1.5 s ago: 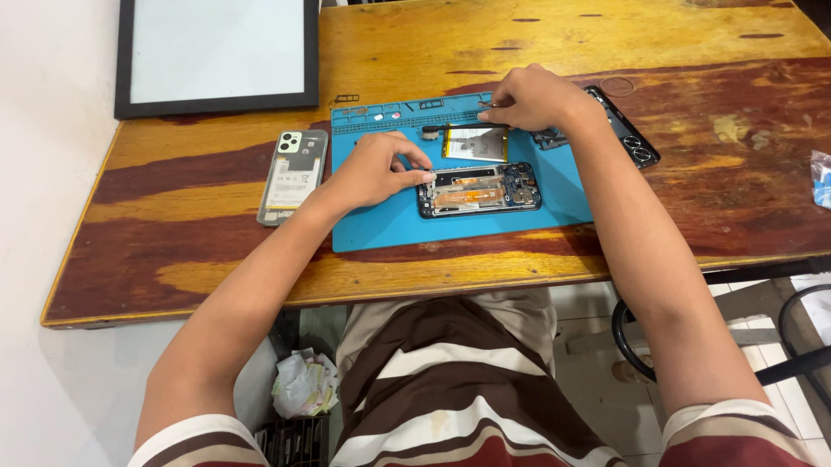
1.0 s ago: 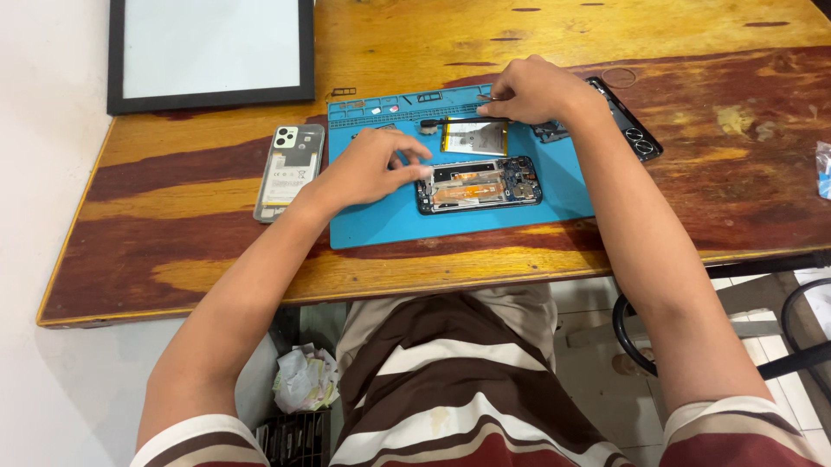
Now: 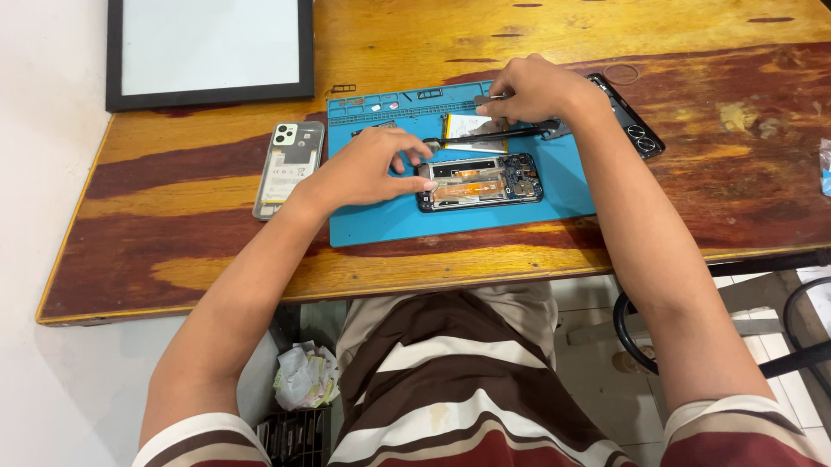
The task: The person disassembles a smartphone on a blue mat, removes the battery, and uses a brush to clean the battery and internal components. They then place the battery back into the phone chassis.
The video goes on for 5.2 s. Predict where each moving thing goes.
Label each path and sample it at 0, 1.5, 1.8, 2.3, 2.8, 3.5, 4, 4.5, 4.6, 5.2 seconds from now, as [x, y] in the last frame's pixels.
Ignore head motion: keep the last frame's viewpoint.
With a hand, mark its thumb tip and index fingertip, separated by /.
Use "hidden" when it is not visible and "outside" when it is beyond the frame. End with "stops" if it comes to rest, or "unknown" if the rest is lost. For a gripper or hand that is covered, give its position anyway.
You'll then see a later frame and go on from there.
open smartphone chassis: [479, 182] [480, 180] [481, 182] [480, 181] [479, 183] [479, 183] [478, 183] [434, 197] [433, 197] [445, 197]
left hand: [432, 191]/[429, 160] [430, 184]/[419, 171] [430, 188]/[420, 172] [430, 188]/[421, 170] [399, 149]/[401, 129] [427, 175]/[424, 157] [435, 220]/[434, 160] [385, 233]/[391, 175] [388, 230]/[389, 176] [454, 238]/[452, 208]

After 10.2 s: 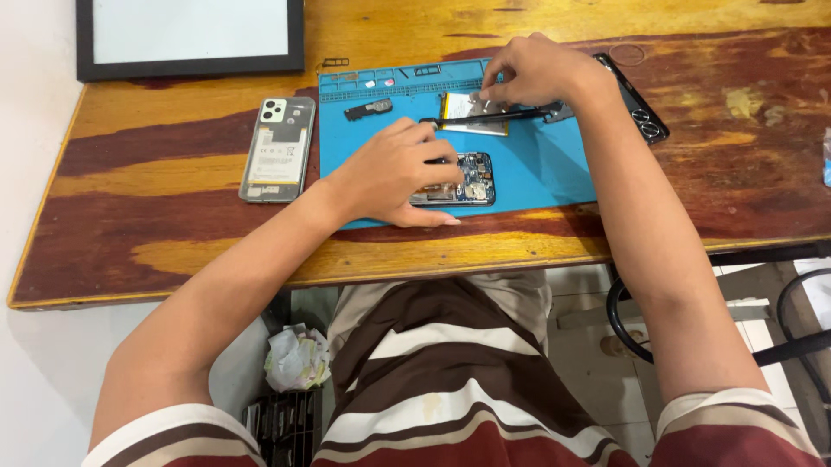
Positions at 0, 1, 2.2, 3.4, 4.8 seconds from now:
left hand: [452, 225]/[451, 184] [453, 222]/[448, 187] [452, 232]/[449, 192] [406, 173]/[401, 161] [410, 186]/[443, 173]
right hand: [486, 98]/[487, 87] [484, 101]/[487, 89] [485, 102]/[487, 90] [437, 95]/[441, 86] [446, 95]/[449, 85]

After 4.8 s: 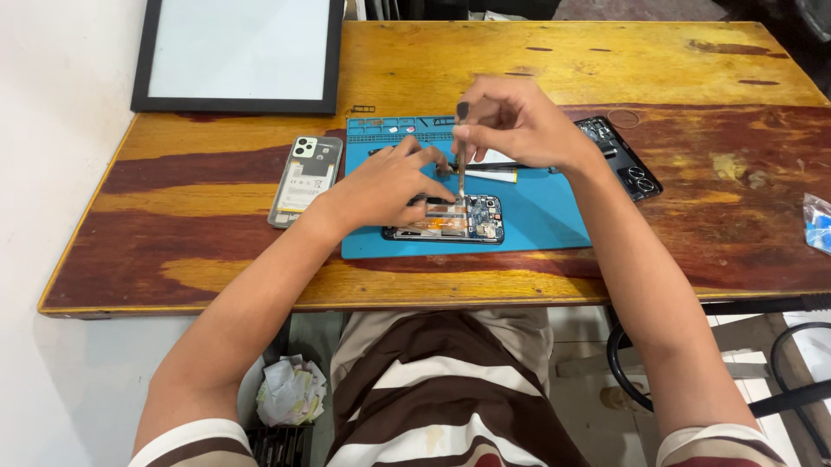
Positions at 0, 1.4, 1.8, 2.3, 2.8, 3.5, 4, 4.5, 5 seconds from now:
metal pry tool: [462, 152] [492, 181] [493, 176] [486, 178] [478, 178] [493, 125] [447, 135] stops
left hand: [418, 214]/[450, 203] [432, 214]/[444, 199] [427, 211]/[437, 187] [411, 204]/[413, 192] [413, 195]/[413, 188] [431, 205]/[428, 190] [425, 198]/[429, 189] [424, 196]/[430, 182] [402, 206]/[402, 182]
right hand: [460, 133]/[464, 125] [510, 173]/[522, 174] [506, 170]/[531, 173] [502, 168]/[527, 176] [497, 166]/[522, 176] [511, 121]/[519, 117] [464, 148]/[461, 132] [456, 149]/[456, 142] [461, 163]/[458, 146]

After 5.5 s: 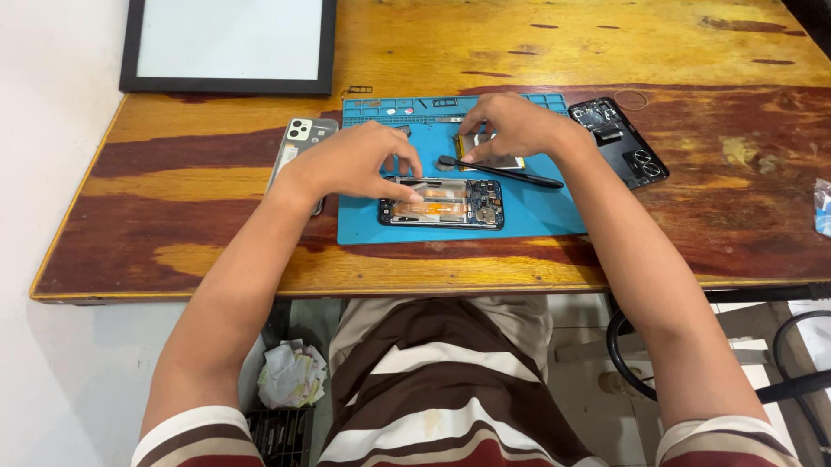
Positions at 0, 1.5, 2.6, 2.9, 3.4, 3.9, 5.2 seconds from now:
open smartphone chassis: [440, 204] [420, 202] stops
white phone battery with yellow edges: [490, 152] [424, 102] [414, 107] [413, 107] [384, 108] [341, 111] [388, 138]
metal pry tool: [448, 118] [448, 118] [448, 118] [448, 118] [448, 118] [460, 120] [463, 86]
left hand: [417, 206]/[416, 178] [423, 114]/[428, 99] [409, 108]/[416, 100] [407, 107]/[411, 95] [366, 84]/[395, 98] [292, 43]/[341, 104] [371, 69]/[420, 113]
right hand: [469, 163]/[465, 134] [438, 89]/[440, 81] [420, 120]/[434, 134] [420, 119]/[428, 131] [446, 103]/[460, 119] [483, 121]/[484, 114] [460, 88]/[469, 84]

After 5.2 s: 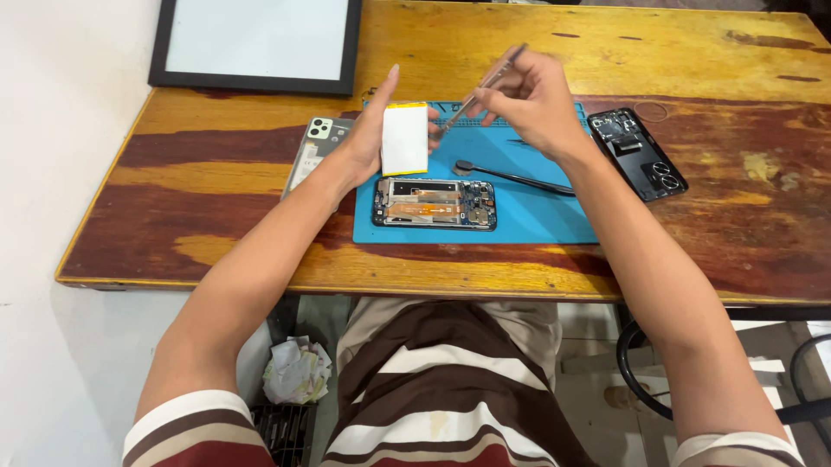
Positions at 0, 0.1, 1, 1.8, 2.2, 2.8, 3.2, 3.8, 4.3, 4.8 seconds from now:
metal pry tool: [483, 88] [479, 87] [472, 87] [456, 103] [458, 97] [457, 102] [452, 99] [453, 102] [446, 105] [472, 86]
left hand: [391, 70]/[437, 115] [397, 74]/[439, 117] [395, 72]/[434, 117] [378, 71]/[435, 117] [375, 72]/[436, 119] [375, 69]/[430, 104] [367, 70]/[437, 115] [367, 75]/[439, 108] [364, 73]/[436, 109] [360, 68]/[433, 110]
right hand: [479, 91]/[488, 87] [479, 85]/[493, 85] [471, 88]/[485, 87] [455, 106]/[455, 96] [457, 103]/[455, 93] [456, 106]/[450, 97] [450, 106]/[444, 99] [452, 104]/[444, 96] [445, 108]/[435, 99] [467, 89]/[464, 82]

